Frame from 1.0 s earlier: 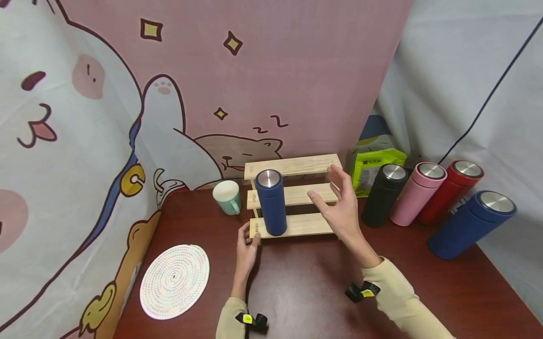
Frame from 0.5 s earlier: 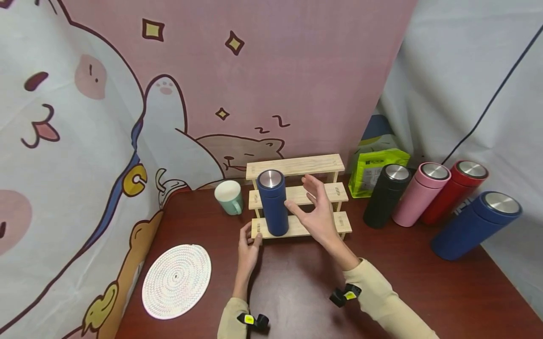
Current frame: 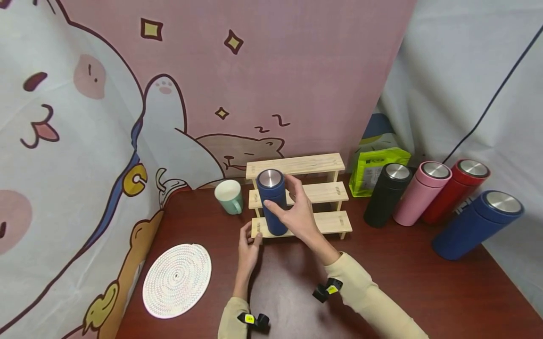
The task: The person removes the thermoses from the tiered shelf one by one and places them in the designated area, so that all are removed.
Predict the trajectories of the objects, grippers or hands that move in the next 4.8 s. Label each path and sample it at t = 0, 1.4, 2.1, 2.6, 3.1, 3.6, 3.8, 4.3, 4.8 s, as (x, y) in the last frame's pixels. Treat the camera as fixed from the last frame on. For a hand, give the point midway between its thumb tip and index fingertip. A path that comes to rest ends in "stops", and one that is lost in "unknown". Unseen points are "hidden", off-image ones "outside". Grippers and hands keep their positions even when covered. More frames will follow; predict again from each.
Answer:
dark blue thermos with steel lid: (273, 202) (292, 209) (318, 209) (338, 210) (363, 215) (390, 224) (403, 225) (427, 227) (433, 225)
right hand: (280, 188) (296, 195) (324, 195) (347, 196) (375, 201) (405, 207) (418, 209) (447, 213) (456, 211)

